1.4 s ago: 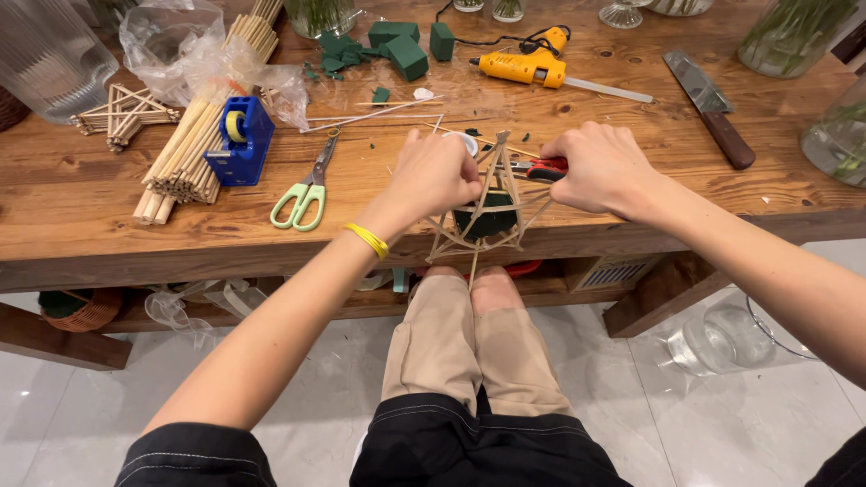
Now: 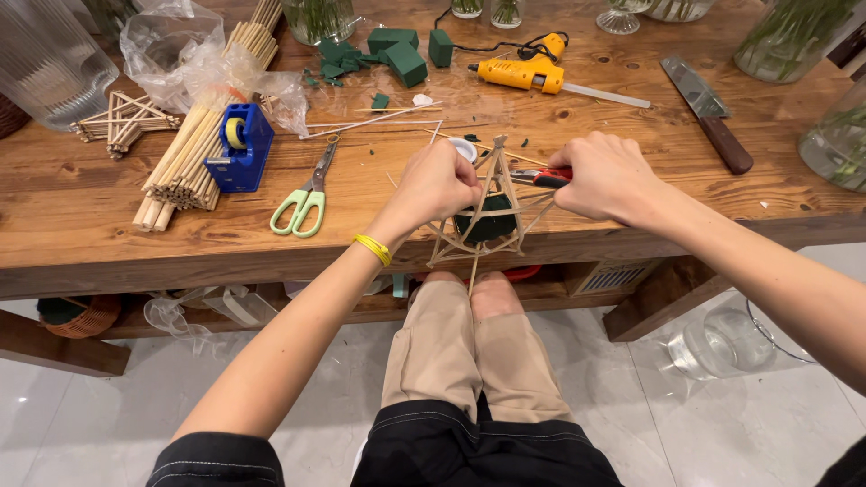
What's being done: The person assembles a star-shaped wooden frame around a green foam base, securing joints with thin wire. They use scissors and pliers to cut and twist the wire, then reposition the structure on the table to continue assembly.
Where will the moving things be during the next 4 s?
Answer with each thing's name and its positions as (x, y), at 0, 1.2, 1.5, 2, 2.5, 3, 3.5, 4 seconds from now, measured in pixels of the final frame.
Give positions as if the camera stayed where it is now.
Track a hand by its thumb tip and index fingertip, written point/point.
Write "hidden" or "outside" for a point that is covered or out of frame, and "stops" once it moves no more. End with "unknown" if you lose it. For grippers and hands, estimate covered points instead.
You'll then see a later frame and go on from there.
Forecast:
red and black pliers: (544, 177) (534, 180) (539, 179) (540, 171) (543, 181) (533, 183) (550, 151) (522, 143)
left hand: (482, 191)/(480, 194) (479, 195)/(487, 190) (473, 188)/(483, 179) (487, 179)/(501, 177) (469, 181)/(474, 185) (466, 180)/(467, 187) (466, 186)/(466, 191) (463, 182)/(465, 184)
right hand: (576, 190)/(571, 195) (566, 197)/(563, 200) (575, 195)/(567, 194) (573, 186)/(558, 178) (583, 191)/(552, 179) (562, 192)/(544, 173) (529, 185)/(545, 169) (500, 198)/(515, 167)

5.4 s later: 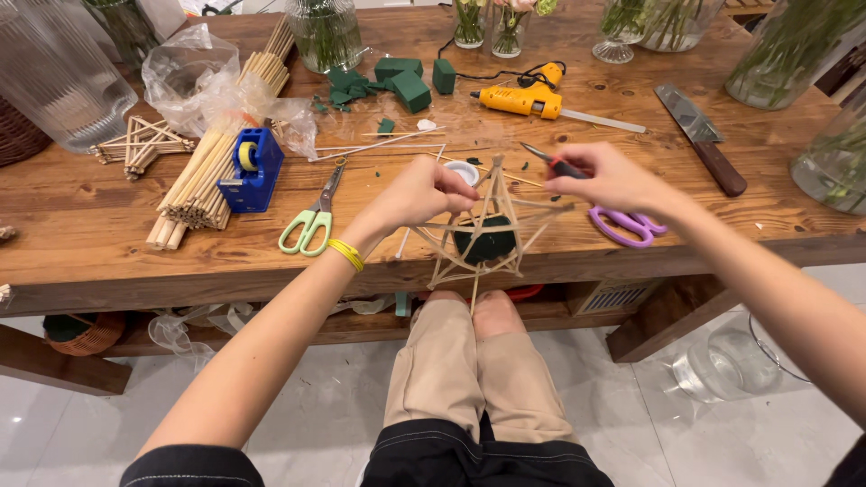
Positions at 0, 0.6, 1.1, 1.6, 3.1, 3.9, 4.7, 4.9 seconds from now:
red and black pliers: (558, 164) (551, 200) (530, 198) (525, 199) (541, 199) (530, 192) (532, 199) (535, 199)
left hand: (469, 204)/(480, 196) (480, 214)/(489, 209) (478, 211)/(488, 208) (473, 207)/(486, 208) (472, 225)/(492, 216) (476, 231)/(478, 198) (474, 228)/(480, 205) (476, 222)/(487, 204)
right hand: (549, 191)/(547, 175) (561, 219)/(547, 199) (539, 212)/(527, 195) (533, 213)/(528, 200) (549, 211)/(556, 208) (539, 204)/(547, 199) (543, 218)/(544, 209) (547, 215)/(545, 203)

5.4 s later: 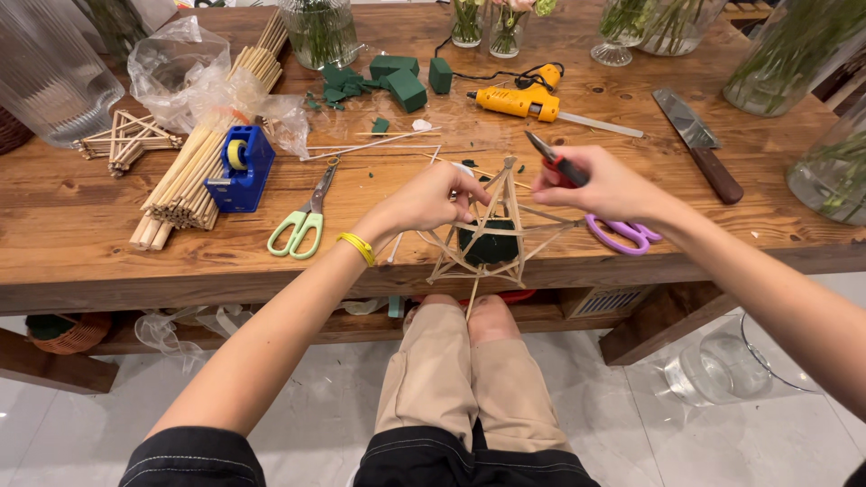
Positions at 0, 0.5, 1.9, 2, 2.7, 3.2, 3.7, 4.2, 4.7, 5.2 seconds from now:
wooden star frame with green foam: (490, 235) (489, 239) (490, 241) (489, 240) (488, 233) (492, 234) (491, 231) (473, 232) (459, 236) (462, 236)
red and black pliers: (559, 162) (528, 174) (531, 186) (531, 187) (589, 172) (557, 194) (537, 195) (490, 204) (458, 212) (469, 210)
left hand: (469, 220)/(493, 205) (473, 221)/(486, 216) (480, 211)/(489, 216) (478, 212)/(487, 216) (473, 201)/(480, 196) (472, 216)/(478, 213) (467, 207)/(467, 208) (453, 205)/(446, 214) (443, 214)/(438, 215) (444, 214)/(440, 212)
right hand: (542, 200)/(550, 187) (498, 219)/(521, 194) (490, 225)/(505, 206) (492, 226)/(507, 206) (549, 209)/(569, 200) (525, 230)/(558, 217) (518, 220)/(530, 218) (500, 218)/(509, 212) (482, 221)/(492, 221) (484, 225)/(494, 220)

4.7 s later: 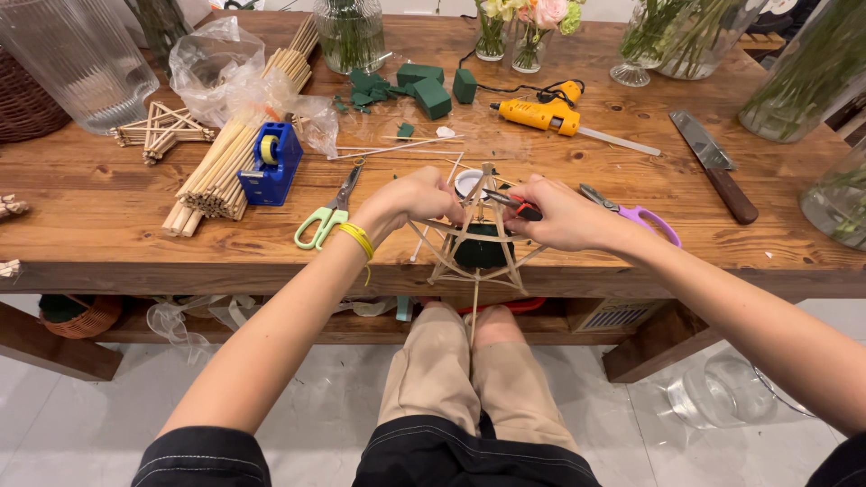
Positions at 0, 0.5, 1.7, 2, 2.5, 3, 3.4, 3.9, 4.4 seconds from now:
red and black pliers: (520, 206) (525, 206) (567, 167) (590, 173) (645, 189) stops
purple-handled scissors: (633, 216) (633, 216) (633, 216) (633, 216) (628, 213) (580, 171) (567, 161) (597, 189) (620, 213)
thin dark wire: hidden hidden (482, 128) (507, 131) (521, 129) (519, 126) (521, 118) (513, 149) (503, 188)
left hand: (468, 219)/(462, 219) (469, 219)/(465, 217) (448, 99)/(449, 98) (483, 69)/(485, 68) (522, 63)/(523, 64) (511, 60)/(514, 62) (520, 64)/(522, 66) (489, 17)/(493, 25) (466, 185)/(465, 185)
right hand: (509, 227)/(518, 226) (510, 230)/(520, 227) (564, 185)/(558, 163) (600, 191)/(597, 164) (620, 245)/(629, 214) (555, 200)/(562, 176) (533, 189)/(555, 169) (586, 199)/(599, 194) (545, 196)/(533, 197)

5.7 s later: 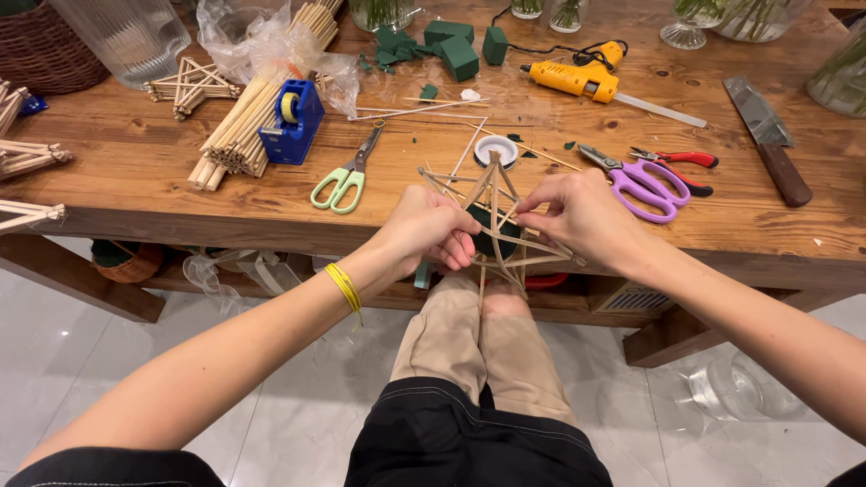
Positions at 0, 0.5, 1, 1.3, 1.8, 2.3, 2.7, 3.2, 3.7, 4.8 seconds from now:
wooden star frame with green foam: (494, 229) (499, 224) (509, 225) (499, 218) (493, 197) (495, 221) (495, 231) (496, 226) (497, 233) (513, 223)
thin dark wire: (499, 225) (506, 219) (512, 201) (515, 190) (514, 164) hidden hidden hidden hidden hidden
left hand: (476, 228)/(477, 236) (483, 223)/(482, 229) (472, 211)/(502, 220) (494, 196)/(504, 191) (492, 170)/(497, 163) (484, 201)/(483, 210) (477, 222)/(480, 228) (488, 200)/(499, 202) (491, 202)/(492, 206) (536, 196)/(530, 194)
right hand: (528, 220)/(518, 216) (531, 216)/(533, 213) (547, 197)/(547, 194) (536, 184)/(538, 175) (538, 159)/(528, 135) (532, 206)/(518, 183) (519, 203)/(515, 196) (509, 196)/(500, 187) (501, 211)/(489, 214) (526, 179)/(519, 176)

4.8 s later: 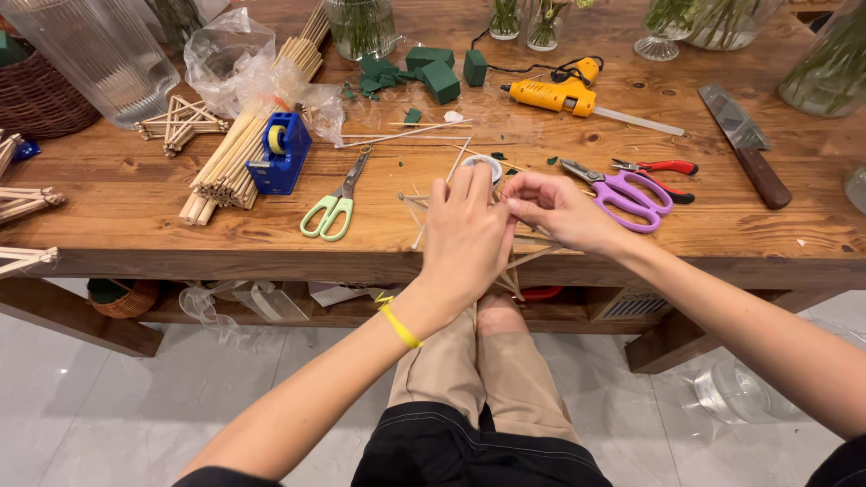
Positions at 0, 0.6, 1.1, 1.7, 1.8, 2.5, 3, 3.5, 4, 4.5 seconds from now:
thin dark wire: hidden hidden hidden hidden hidden hidden (507, 214) (511, 208) (507, 212) (512, 195)
left hand: (514, 217)/(507, 216) (507, 219)/(502, 215) (495, 213)/(490, 217) (491, 216)/(484, 211) (489, 212)/(485, 208) (546, 246)/(533, 225) (504, 197)/(505, 207) (503, 224)/(505, 231) (496, 215)/(497, 224) (504, 223)/(503, 233)
right hand: (506, 199)/(499, 196) (519, 190)/(512, 198) (529, 200)/(524, 209) (523, 221)/(505, 221) (514, 215)/(511, 224) (509, 200)/(508, 203) (518, 222)/(522, 217) (525, 224)/(525, 229) (525, 239)/(530, 234) (513, 238)/(525, 235)

